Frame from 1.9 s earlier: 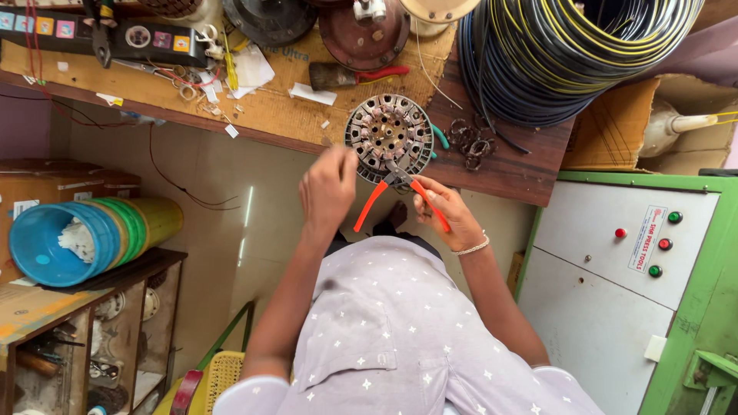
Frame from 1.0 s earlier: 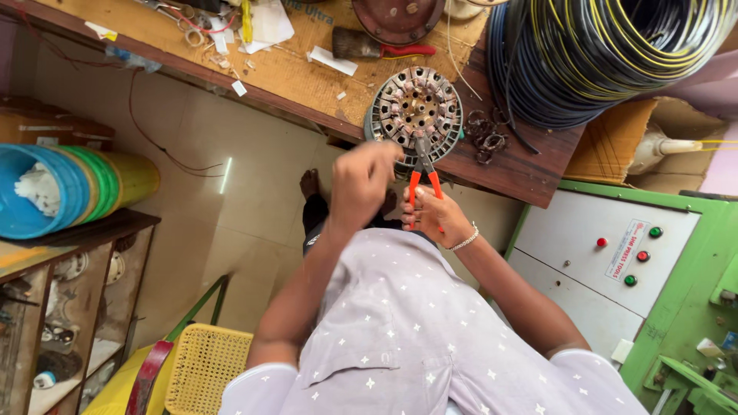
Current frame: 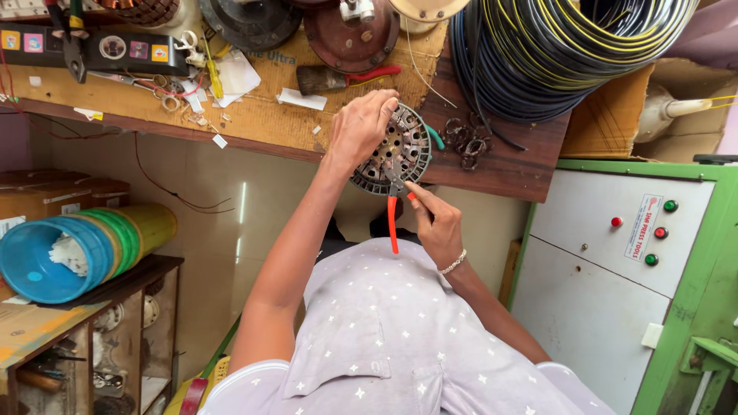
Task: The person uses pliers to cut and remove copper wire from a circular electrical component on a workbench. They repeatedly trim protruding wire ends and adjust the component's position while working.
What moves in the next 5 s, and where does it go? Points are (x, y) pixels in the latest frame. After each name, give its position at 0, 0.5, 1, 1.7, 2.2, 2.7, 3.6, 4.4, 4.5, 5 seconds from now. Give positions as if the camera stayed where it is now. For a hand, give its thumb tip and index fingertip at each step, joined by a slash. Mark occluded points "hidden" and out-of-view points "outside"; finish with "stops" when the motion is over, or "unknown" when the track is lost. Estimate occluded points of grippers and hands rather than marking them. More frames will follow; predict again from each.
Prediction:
orange-handled cutting pliers: (399, 193) (399, 192) (392, 196) (406, 198) (479, 193) (479, 181) (438, 180) (417, 199) stops
round metal stator with copper windings: (389, 148) (391, 146) (384, 146) (384, 146) (392, 141) (392, 141) (392, 141) (394, 152) (398, 149) (399, 159)
left hand: (394, 96)/(396, 91) (394, 98)/(401, 98) (392, 99)/(395, 99) (393, 101)/(394, 99) (404, 158)/(404, 154) (447, 208)/(452, 188) (410, 194)/(404, 187) (403, 93)/(391, 105) (409, 99)/(403, 101) (420, 115)/(418, 113)
right hand: (416, 200)/(411, 180) (400, 209)/(389, 209) (383, 221)/(381, 227) (404, 211)/(409, 207) (463, 193)/(446, 196) (481, 192)/(462, 173) (459, 192)/(449, 174) (442, 208)/(429, 193) (440, 206)/(428, 193) (434, 200)/(439, 180)

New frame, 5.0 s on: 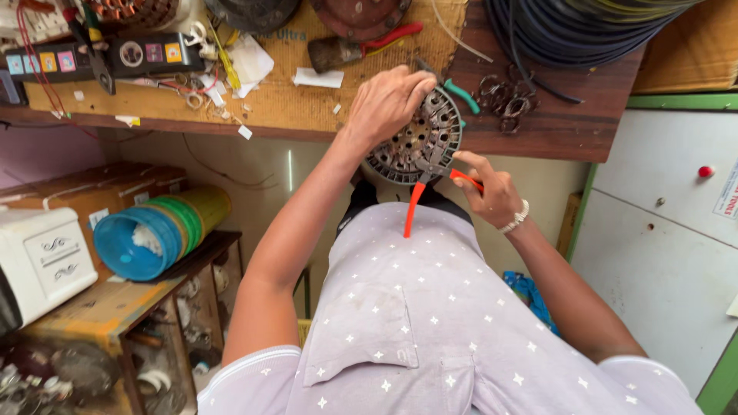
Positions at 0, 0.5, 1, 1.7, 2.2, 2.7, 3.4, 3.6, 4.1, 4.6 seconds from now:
orange-handled cutting pliers: (434, 178) (419, 176) (414, 169) (411, 167) (419, 175) (424, 178) (423, 179) (421, 178) (410, 180) (426, 179)
round metal stator with copper windings: (412, 133) (405, 132) (387, 112) (387, 112) (400, 115) (403, 126) (399, 136) (397, 135) (392, 126) (397, 127)
left hand: (430, 81)/(429, 77) (426, 74)/(425, 70) (402, 223)/(401, 223) (413, 192)/(409, 189) (401, 61)/(397, 57) (398, 74)/(398, 68) (396, 83)/(394, 81) (394, 78)/(392, 80) (403, 72)/(396, 73) (418, 81)/(407, 80)
right hand: (454, 175)/(458, 152) (443, 179)/(443, 169) (447, 184)/(435, 161) (424, 177)/(408, 186) (423, 191)/(404, 192) (440, 189)/(434, 171) (436, 195)/(413, 195) (435, 192)/(410, 200) (406, 204)/(397, 200) (417, 200)/(422, 194)

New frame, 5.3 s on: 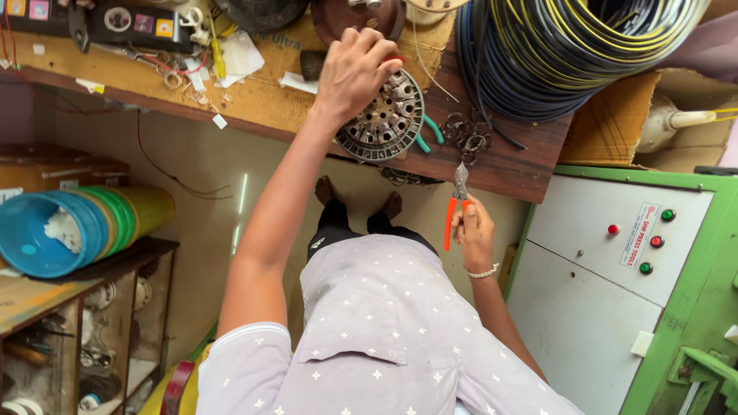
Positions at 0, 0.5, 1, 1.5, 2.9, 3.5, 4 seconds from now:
orange-handled cutting pliers: (458, 201) (421, 184) (405, 178) (397, 175) (399, 176) (391, 169) (379, 163)
round metal stator with copper windings: (379, 115) (375, 126) (375, 126) (380, 125) (393, 129) (388, 127) (382, 126)
left hand: (401, 63)/(390, 53) (417, 199)/(425, 198) (372, 178)/(363, 168) (398, 59)/(388, 65) (406, 69)/(394, 85) (409, 73)/(401, 82) (405, 62)/(396, 66)
right hand: (468, 207)/(459, 195) (432, 189)/(427, 169) (424, 186)/(416, 172) (418, 184)/(407, 173) (418, 181)/(420, 176) (416, 177)/(420, 176) (409, 176)/(395, 181)

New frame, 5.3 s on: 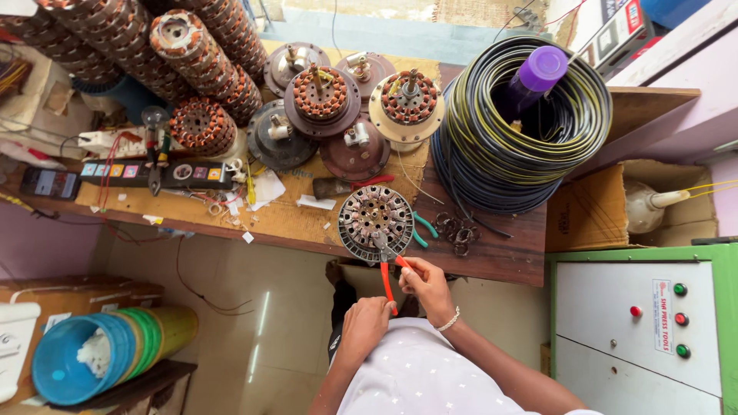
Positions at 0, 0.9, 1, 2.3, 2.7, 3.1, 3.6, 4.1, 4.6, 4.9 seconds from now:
orange-handled cutting pliers: (390, 261) (388, 256) (386, 256) (389, 277) (459, 250) (464, 257) (449, 263) (436, 263) (395, 265) (386, 261)
left hand: (392, 302)/(384, 314) (390, 176)/(386, 168) (391, 175)/(390, 167) (387, 179)/(390, 171) (423, 267)/(429, 263) (429, 273)/(437, 268) (421, 267)/(425, 283) (409, 286)/(403, 283) (360, 179)/(354, 182) (366, 183)/(362, 194)
right hand: (401, 269)/(393, 261) (385, 272)/(375, 282) (385, 272)/(377, 281) (388, 290)/(389, 283) (458, 253)/(435, 257) (471, 267)/(450, 257) (451, 276)/(443, 278) (454, 282)/(450, 262) (417, 275)/(404, 258) (408, 267)/(397, 251)

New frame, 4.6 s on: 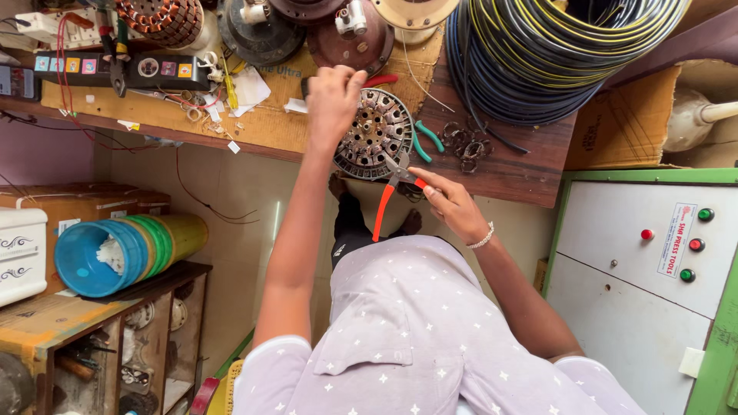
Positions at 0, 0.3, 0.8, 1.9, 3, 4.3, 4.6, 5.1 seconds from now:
round metal stator with copper windings: (370, 134) (372, 135) (371, 139) (381, 141) (376, 133) (376, 133) (376, 133) (385, 138)
left hand: (360, 73)/(353, 78) (369, 79)/(364, 95) (374, 81)/(369, 98) (380, 88)/(373, 93) (386, 226)/(384, 228) (332, 176)/(337, 173) (336, 102)/(341, 102) (397, 80)/(392, 92)
right hand: (425, 191)/(411, 171) (416, 182)/(403, 163) (412, 187)/(416, 178) (433, 179)/(418, 170) (424, 194)/(419, 173) (412, 190)/(395, 183) (407, 196)/(390, 184) (400, 190)/(386, 201)

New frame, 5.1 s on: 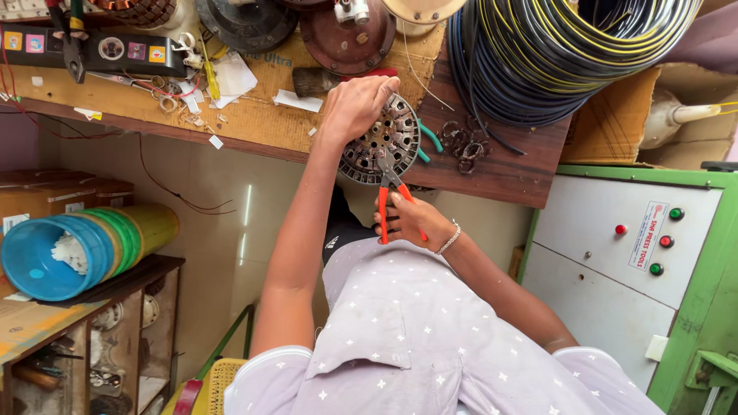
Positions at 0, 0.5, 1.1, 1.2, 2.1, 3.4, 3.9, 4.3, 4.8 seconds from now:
orange-handled cutting pliers: (392, 186) (392, 188) (399, 193) (404, 193) (457, 174) (386, 184) (381, 181) (383, 178) (389, 181)
left hand: (395, 77)/(386, 89) (396, 77)/(394, 89) (398, 80)/(398, 89) (399, 83)/(397, 93) (429, 196)/(440, 187) (392, 98)/(377, 104) (393, 91)/(376, 100) (340, 135)/(333, 141) (385, 229)/(383, 231)
right hand: (394, 193)/(378, 203) (384, 203)/(377, 212) (390, 216)/(390, 219) (398, 210)/(395, 210) (467, 188)/(452, 173) (416, 187)/(421, 162) (408, 185)/(410, 172) (415, 181)/(396, 172) (409, 191)/(404, 172)

